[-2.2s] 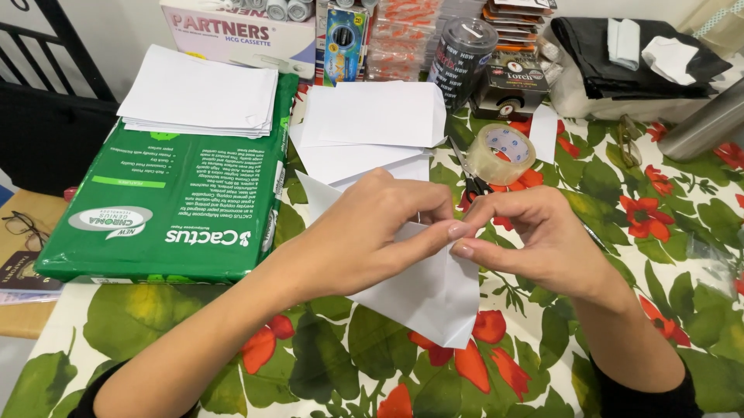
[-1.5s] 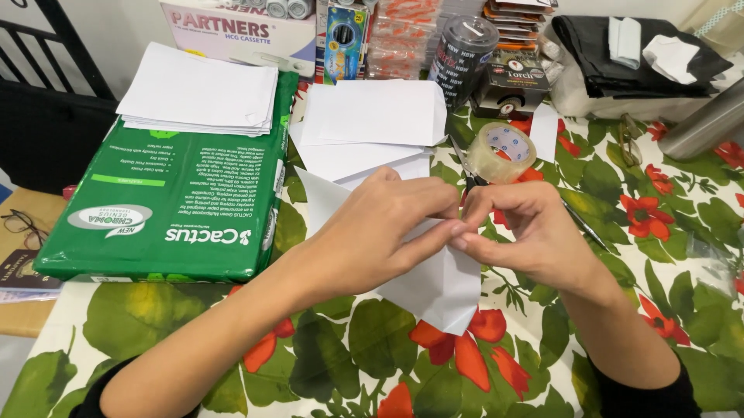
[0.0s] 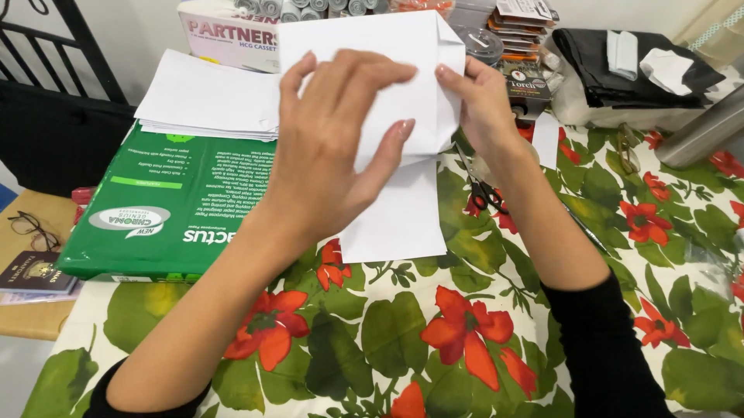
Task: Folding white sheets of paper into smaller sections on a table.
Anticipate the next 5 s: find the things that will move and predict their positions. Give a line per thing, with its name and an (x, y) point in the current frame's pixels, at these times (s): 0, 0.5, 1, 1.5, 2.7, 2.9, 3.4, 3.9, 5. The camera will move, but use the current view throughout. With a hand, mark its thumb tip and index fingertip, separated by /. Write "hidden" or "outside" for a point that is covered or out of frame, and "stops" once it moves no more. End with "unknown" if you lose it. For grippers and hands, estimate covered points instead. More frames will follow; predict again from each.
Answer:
white paper sheet with folded corners: (384, 91) (403, 120) (365, 113) stops
stack of white sheets with folded flaps: (392, 209) (392, 209) (392, 209) (385, 214) (355, 255) (383, 290) (408, 245) (415, 269) (379, 242)
left hand: (406, 122)/(409, 79) (397, 126)/(402, 110) (405, 145)/(391, 145) (391, 141)/(369, 153) (390, 158)/(369, 163) (376, 162)/(375, 152) (360, 230)/(353, 145) (388, 244)/(378, 218) (380, 194)/(358, 139)
right hand: (435, 73)/(434, 59) (434, 89)/(454, 69) (401, 178)/(401, 162) (415, 170)/(413, 163) (402, 210)/(404, 180) (410, 234)/(403, 202) (448, 199)/(439, 164) (457, 210)/(453, 181) (509, 111)/(517, 98)

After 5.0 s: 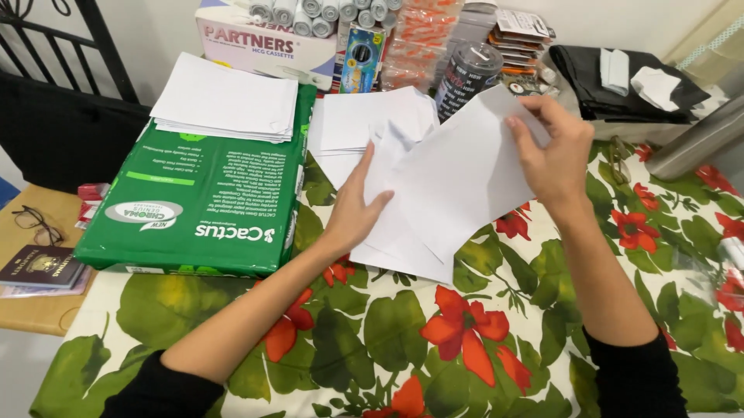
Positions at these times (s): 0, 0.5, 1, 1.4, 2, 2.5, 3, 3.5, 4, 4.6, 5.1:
stack of white sheets with folded flaps: (389, 238) (463, 216) stops
white paper sheet with folded corners: (456, 174) (470, 158) (413, 145) (372, 204) (368, 203) (409, 217) (438, 224) (461, 237) (453, 235) (435, 191) (422, 176)
left hand: (388, 194)/(369, 142) (397, 212)/(351, 144) (346, 130)/(348, 120) (346, 250)/(346, 195) (399, 279)/(403, 243) (406, 229)/(420, 227) (444, 202)/(440, 204) (473, 195)/(464, 200) (471, 180)/(462, 195) (415, 105)/(405, 122) (407, 95)/(399, 112)
right hand: (511, 118)/(518, 107) (535, 120)/(538, 104) (488, 142)/(492, 139) (425, 244)/(416, 237) (427, 253)/(419, 249) (434, 244)/(434, 214) (454, 223)/(454, 231) (479, 209)/(475, 218) (477, 212)/(475, 218) (511, 190)/(504, 185) (509, 182)/(522, 193)

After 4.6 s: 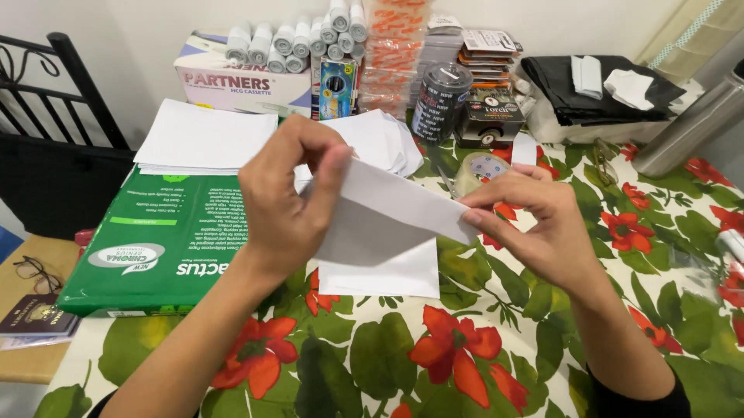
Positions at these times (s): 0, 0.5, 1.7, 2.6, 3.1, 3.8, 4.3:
white paper sheet with folded corners: (384, 221) (375, 205) (386, 241) (403, 185) (415, 226) (333, 225) (338, 227)
left hand: (343, 143)/(341, 158) (339, 133)/(337, 148) (369, 165)/(360, 183) (360, 169)/(362, 158) (383, 204)/(390, 194) (338, 296)/(354, 261) (375, 314)/(379, 280)
right hand: (465, 212)/(458, 207) (468, 203)/(483, 212) (485, 195)/(484, 205) (526, 160)/(530, 172) (428, 199)/(487, 150) (404, 258)/(395, 258) (409, 268)/(400, 271)

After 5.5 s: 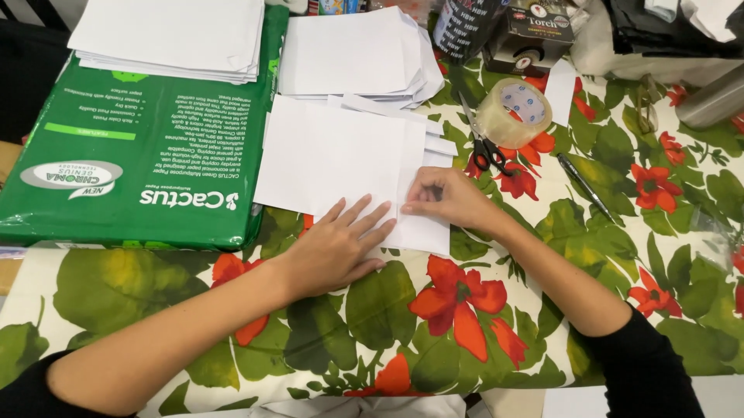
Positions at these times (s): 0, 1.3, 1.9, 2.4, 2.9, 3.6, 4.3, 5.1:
white paper sheet with folded corners: (339, 163) (338, 161) (340, 162) (339, 162) (340, 164) (341, 162) (344, 167) (424, 213)
left hand: (382, 263)/(395, 223) (381, 262)/(400, 219) (386, 262)/(400, 218) (388, 260)/(398, 220) (392, 258)/(398, 220) (391, 252)/(399, 223) (407, 279)/(418, 215) (472, 155)/(478, 149)
right hand: (405, 212)/(409, 206) (409, 211)/(415, 207) (410, 212)/(413, 208) (412, 204)/(410, 177) (426, 232)/(400, 218) (427, 234)/(407, 224) (419, 162)/(438, 130) (499, 146)/(510, 120)

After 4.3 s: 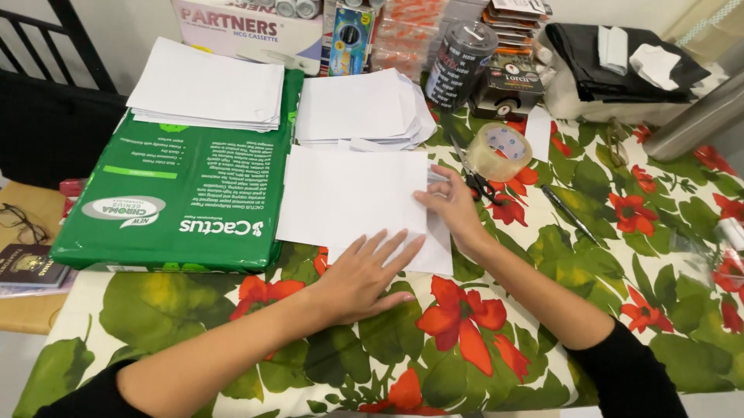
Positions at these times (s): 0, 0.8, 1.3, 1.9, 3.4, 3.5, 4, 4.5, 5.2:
white paper sheet with folded corners: (355, 200) (428, 228) (447, 254) (452, 261) (460, 267) (460, 267) (457, 269) (456, 266) (436, 258)
left hand: (414, 296)/(421, 238) (462, 178)/(466, 174) (474, 181)/(477, 201) (471, 183)/(478, 207) (481, 189)/(459, 225) (468, 195)/(443, 222) (467, 204)/(460, 226) (478, 200)/(452, 227) (476, 207)/(458, 223)
right hand: (419, 194)/(434, 168) (484, 174)/(491, 154) (503, 195)/(515, 192) (503, 198)/(506, 213) (478, 224)/(485, 214) (481, 222)/(483, 210) (478, 226)/(483, 212) (475, 223)/(485, 209) (478, 217)/(475, 216)

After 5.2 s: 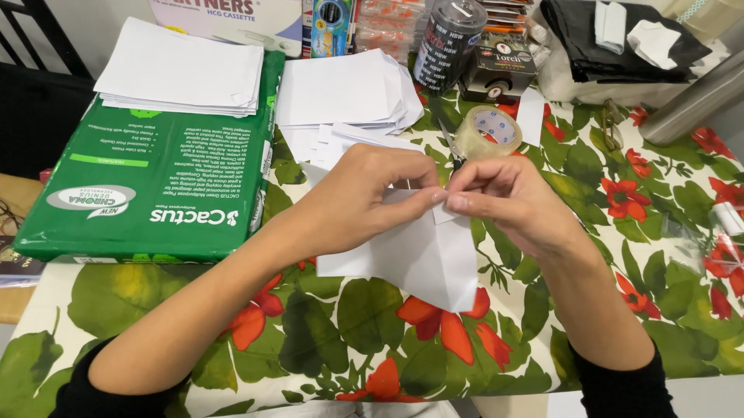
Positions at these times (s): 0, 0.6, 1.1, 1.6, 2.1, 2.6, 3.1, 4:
white paper sheet with folded corners: (401, 247) (392, 249) (385, 248) (384, 241) (378, 252) (353, 193) (360, 60) (331, 73)
left hand: (441, 192)/(424, 210) (435, 187)/(414, 208) (434, 186)/(425, 204) (432, 189)/(420, 201) (433, 187)/(432, 196) (404, 128)/(398, 126) (375, 104)/(381, 73) (361, 107)/(364, 127)
right hand: (450, 203)/(449, 202) (438, 200)/(452, 205) (436, 208)/(447, 208) (437, 216)/(446, 217) (433, 208)/(439, 216) (397, 194)/(391, 180) (412, 61)/(414, 58) (381, 136)/(381, 146)

